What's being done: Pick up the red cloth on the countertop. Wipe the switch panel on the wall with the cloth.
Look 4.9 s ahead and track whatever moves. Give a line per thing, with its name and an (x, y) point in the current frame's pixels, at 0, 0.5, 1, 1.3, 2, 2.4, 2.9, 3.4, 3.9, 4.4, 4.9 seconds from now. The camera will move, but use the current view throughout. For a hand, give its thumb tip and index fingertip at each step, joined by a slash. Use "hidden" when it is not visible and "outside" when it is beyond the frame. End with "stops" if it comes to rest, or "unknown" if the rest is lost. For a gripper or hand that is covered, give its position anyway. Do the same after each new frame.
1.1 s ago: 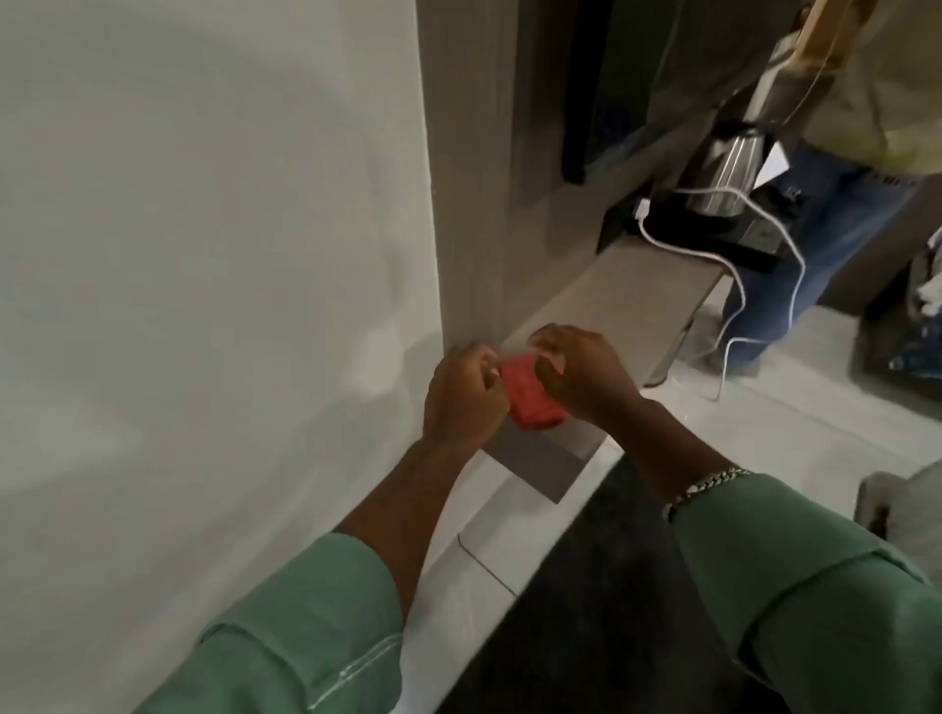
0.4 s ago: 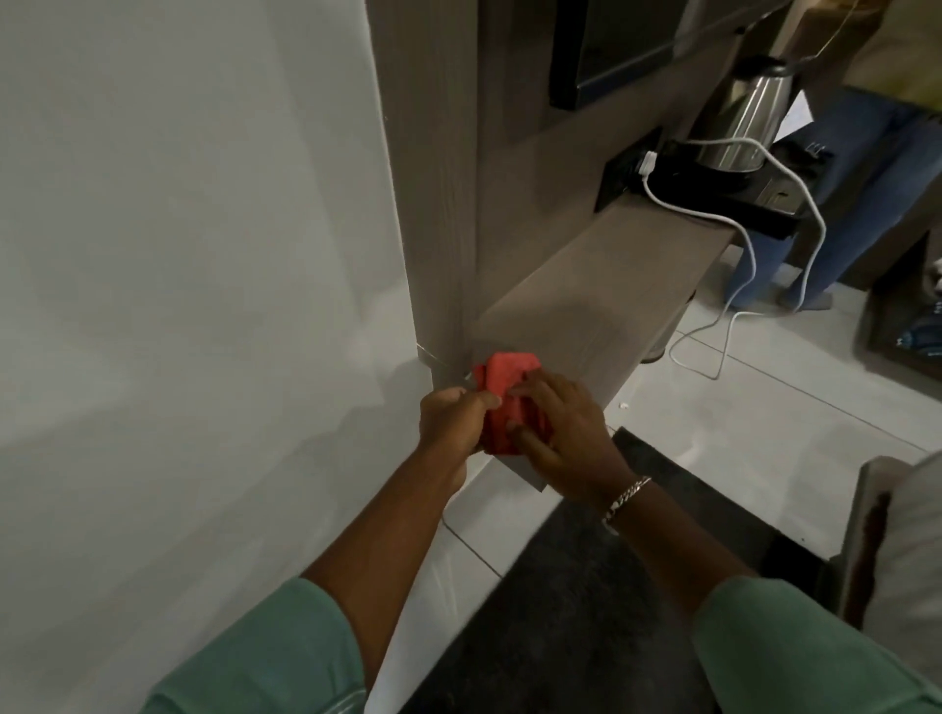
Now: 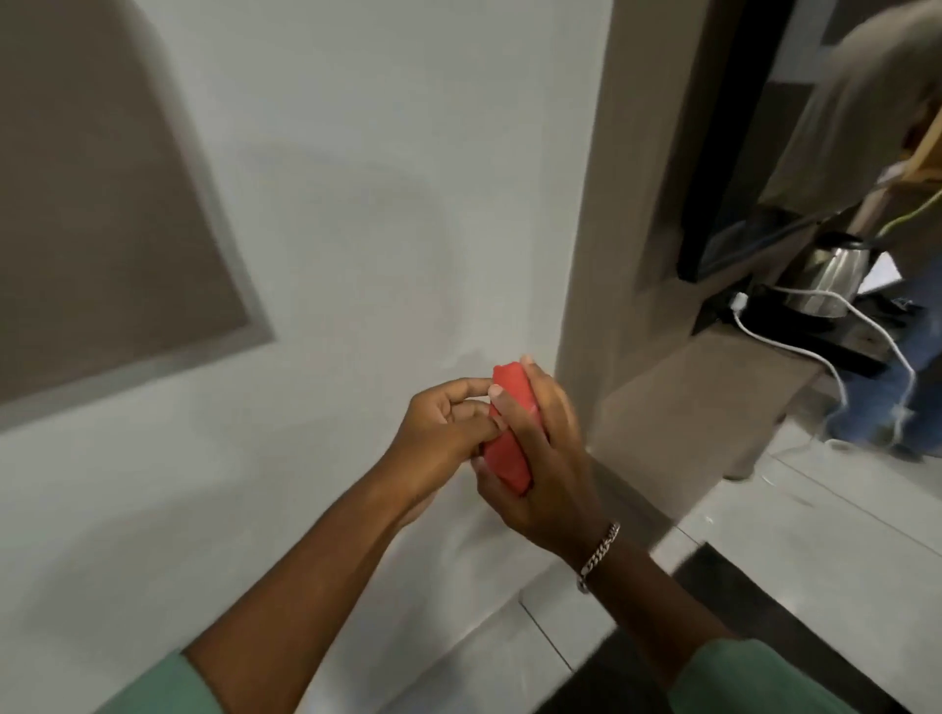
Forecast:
folded red cloth: (511, 427) outside outside outside outside outside outside outside outside outside (111, 367)
right hand: (462, 449)/(481, 377) outside outside outside outside outside outside outside outside outside (133, 390)/(258, 279)

